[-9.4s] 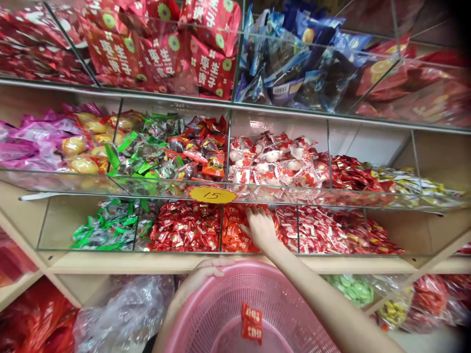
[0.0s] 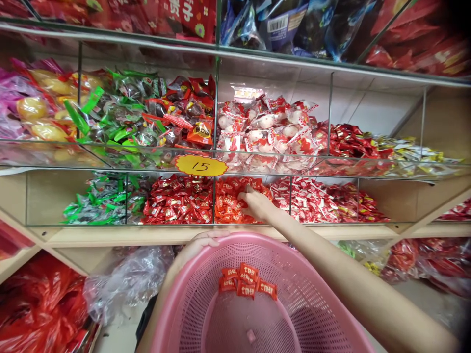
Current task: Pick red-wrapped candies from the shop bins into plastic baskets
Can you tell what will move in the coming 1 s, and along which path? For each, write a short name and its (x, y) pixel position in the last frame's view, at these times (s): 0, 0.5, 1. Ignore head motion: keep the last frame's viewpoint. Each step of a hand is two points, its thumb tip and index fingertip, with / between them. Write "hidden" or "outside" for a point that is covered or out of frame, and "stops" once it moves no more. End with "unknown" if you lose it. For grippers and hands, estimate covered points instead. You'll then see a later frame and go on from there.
red-wrapped candy: hidden (258, 206) (237, 267)
right hand: (244, 210)/(240, 201) (255, 216)/(253, 204) (240, 276)/(238, 262)

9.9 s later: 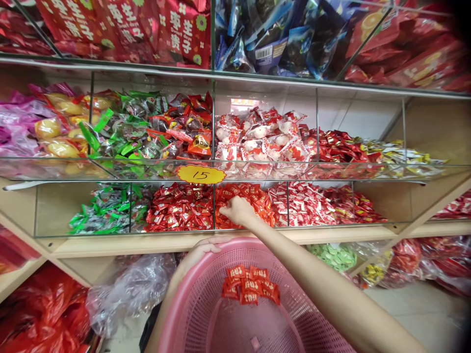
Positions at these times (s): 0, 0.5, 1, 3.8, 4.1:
right hand: (222, 208)/(228, 211) (255, 273)/(256, 269) (247, 228)/(252, 232) (246, 245)/(252, 249) (239, 221)/(229, 217)

